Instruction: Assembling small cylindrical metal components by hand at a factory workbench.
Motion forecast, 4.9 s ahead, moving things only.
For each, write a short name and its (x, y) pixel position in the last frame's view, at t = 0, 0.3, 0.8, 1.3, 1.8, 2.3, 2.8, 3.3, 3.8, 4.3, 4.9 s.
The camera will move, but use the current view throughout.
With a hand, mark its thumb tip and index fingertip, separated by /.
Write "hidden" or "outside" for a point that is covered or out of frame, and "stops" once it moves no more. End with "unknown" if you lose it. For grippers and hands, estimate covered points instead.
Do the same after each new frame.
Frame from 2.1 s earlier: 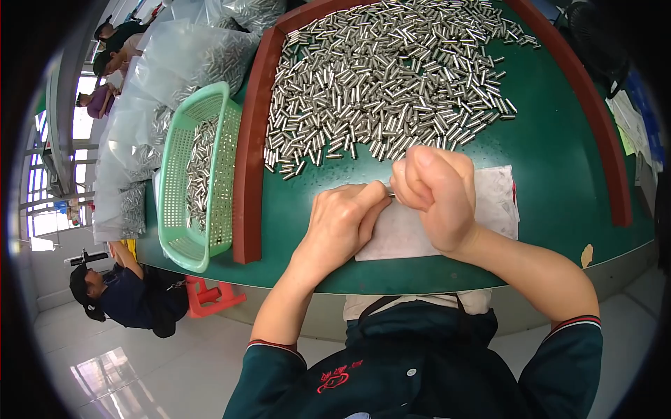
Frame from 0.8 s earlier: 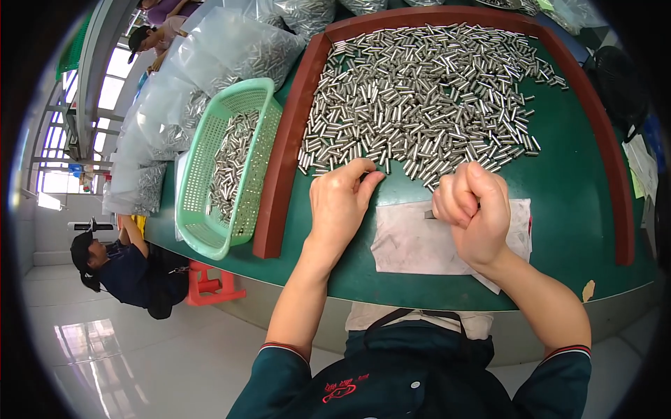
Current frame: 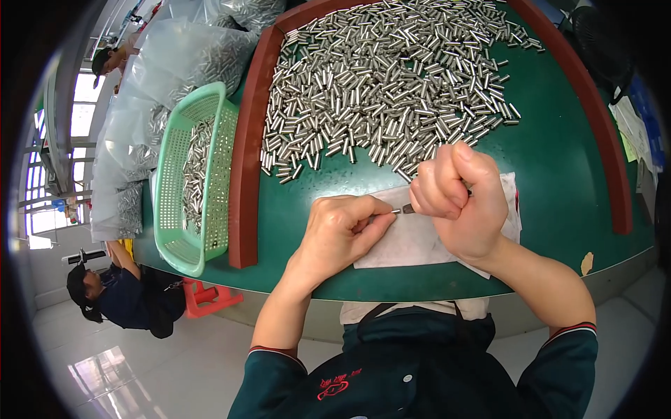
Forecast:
flat metal blade tool: (409, 208) (406, 210) (402, 209) (405, 218) (403, 214) (404, 214) (405, 214) (401, 214) (400, 213) (412, 219) (430, 200)
small steel cylinder: (396, 212) (395, 211) (398, 211) (331, 177) hidden hidden hidden hidden hidden hidden hidden
small steel cylinder: hidden hidden hidden hidden hidden (359, 156) (398, 214) (397, 214) (397, 215) (346, 189) hidden
handful of small steel cylinders: hidden hidden hidden (335, 192) (311, 184) (337, 178) hidden hidden hidden (314, 205) hidden
left hand: (384, 219)/(382, 214) (384, 218)/(380, 214) (387, 219)/(383, 216) (323, 176)/(331, 177) (305, 157)/(318, 158) (356, 160)/(344, 164) (388, 221)/(382, 217) (390, 221)/(380, 221) (390, 220)/(378, 223) (337, 191)/(344, 199) (167, 274)/(141, 275)
right hand: (455, 141)/(462, 200) (450, 143)/(456, 202) (435, 167)/(448, 222) (433, 164)/(449, 210) (436, 154)/(448, 204) (440, 152)/(450, 203) (451, 159)/(459, 212) (446, 165)/(453, 217) (461, 156)/(460, 213) (478, 159)/(479, 214) (502, 140)/(498, 195)

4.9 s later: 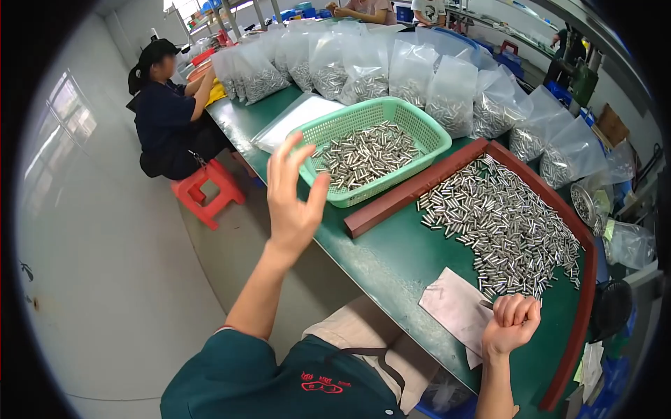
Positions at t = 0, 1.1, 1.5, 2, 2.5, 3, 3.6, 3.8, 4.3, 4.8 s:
flat metal blade tool: (486, 304) (494, 347) (491, 344) (489, 344) (486, 341) (503, 347) (484, 329) (494, 340) stops
left hand: (323, 176)/(310, 149) (399, 277)/(404, 255) (400, 276)/(403, 255) (400, 276)/(404, 256) (398, 272)/(401, 254) (401, 285)/(405, 263) (385, 287)/(390, 266) (388, 283)/(393, 262) (393, 281)/(396, 263) (395, 278)/(396, 263)
right hand: (536, 301)/(516, 323) (486, 324)/(492, 336) (483, 320)/(492, 333) (481, 321)/(492, 336) (476, 317)/(487, 332) (500, 318)/(508, 334) (478, 307)/(492, 322) (492, 313)/(502, 332) (489, 312)/(501, 327) (486, 314)/(497, 329)

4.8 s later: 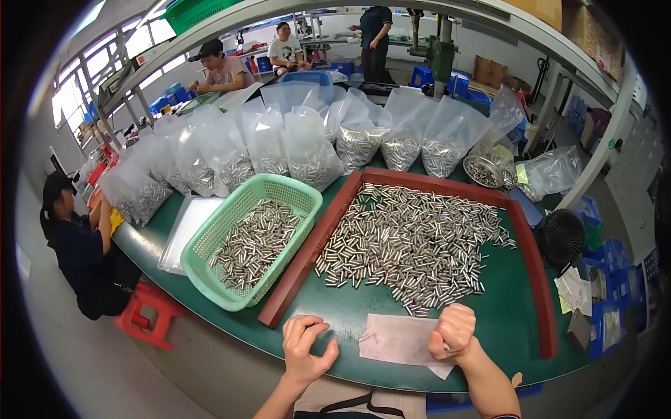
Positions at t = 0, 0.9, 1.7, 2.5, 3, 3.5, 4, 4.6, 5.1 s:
flat metal blade tool: (447, 347) (483, 314) (448, 320) (430, 314) (424, 320) (423, 321) (421, 319) (436, 320) (439, 317)
small steel cylinder: hidden hidden (404, 307) (404, 326) (404, 326) (404, 327) (404, 327) (395, 291) hidden
left hand: (329, 342)/(323, 330) (343, 332)/(342, 324) (398, 314)/(393, 309) (394, 327)/(393, 326) unknown
right hand: (427, 333)/(446, 338) (485, 292)/(478, 318) (468, 286)/(468, 311) (463, 286)/(456, 315) (453, 296)/(445, 323) (452, 298)/(447, 324) (444, 303)/(439, 328) (474, 290)/(468, 315) (478, 288)/(473, 312)

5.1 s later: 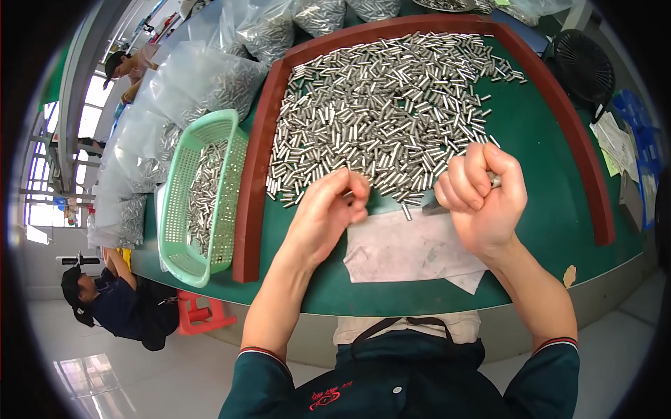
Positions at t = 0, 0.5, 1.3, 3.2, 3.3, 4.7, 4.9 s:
flat metal blade tool: (433, 209) (432, 208) (418, 223) (427, 215) (427, 216) (407, 224) (406, 224)
small steel cylinder: (407, 212) (410, 215) (407, 228) hidden hidden hidden hidden
left hand: (350, 178)/(363, 190) (400, 218)/(400, 212) (397, 234)/(389, 231) (340, 174)/(348, 184) (351, 185)/(351, 191) (384, 230)/(381, 228) (383, 232)/(376, 233)
right hand: (484, 146)/(487, 190) (481, 150)/(481, 195) (455, 172)/(460, 215) (480, 155)/(482, 199) (479, 156)/(481, 199) (448, 173)/(450, 216) (445, 175)/(447, 218)

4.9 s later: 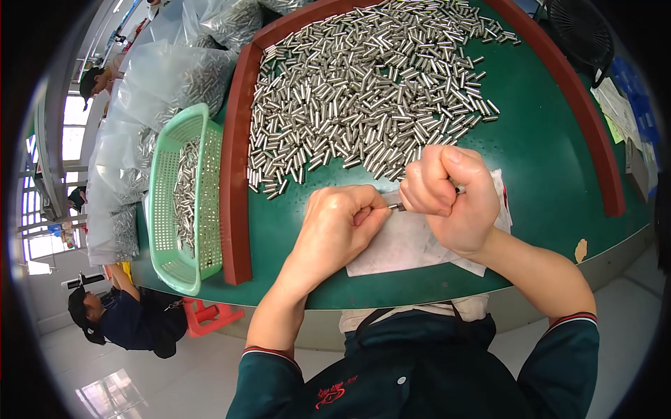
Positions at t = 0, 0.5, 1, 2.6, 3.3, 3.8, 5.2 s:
small steel cylinder: (393, 205) (379, 192) (356, 164) hidden hidden hidden hidden
small steel cylinder: hidden hidden hidden (390, 209) (389, 206) (355, 172) hidden
left hand: (378, 213)/(370, 215) (369, 195)/(364, 198) (347, 163)/(358, 158) (373, 215)/(370, 214) (375, 212)/(369, 213) (344, 178)/(345, 172) (337, 167)/(331, 159)

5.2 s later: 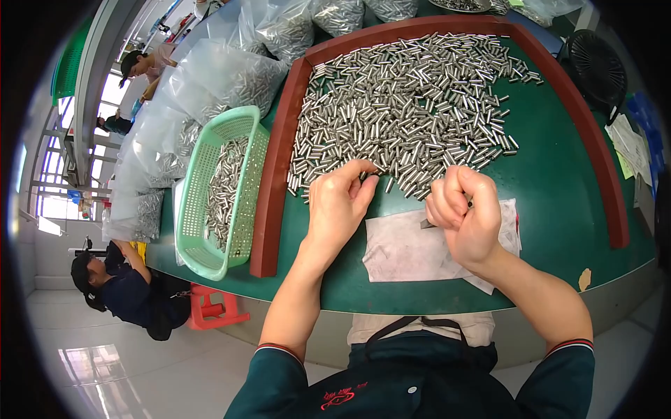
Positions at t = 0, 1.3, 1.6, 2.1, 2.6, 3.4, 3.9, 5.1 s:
small steel cylinder: hidden (414, 222) (413, 222) (366, 175) hidden hidden hidden hidden
small steel cylinder: hidden hidden hidden hidden hidden (412, 222) (412, 222) (373, 177)
left hand: (372, 184)/(367, 176) (405, 229)/(396, 223) (404, 227)/(393, 224) (363, 184)/(361, 185) (367, 174)/(368, 181) (398, 227)/(394, 222) (399, 227)/(394, 225) (363, 175)/(372, 174)

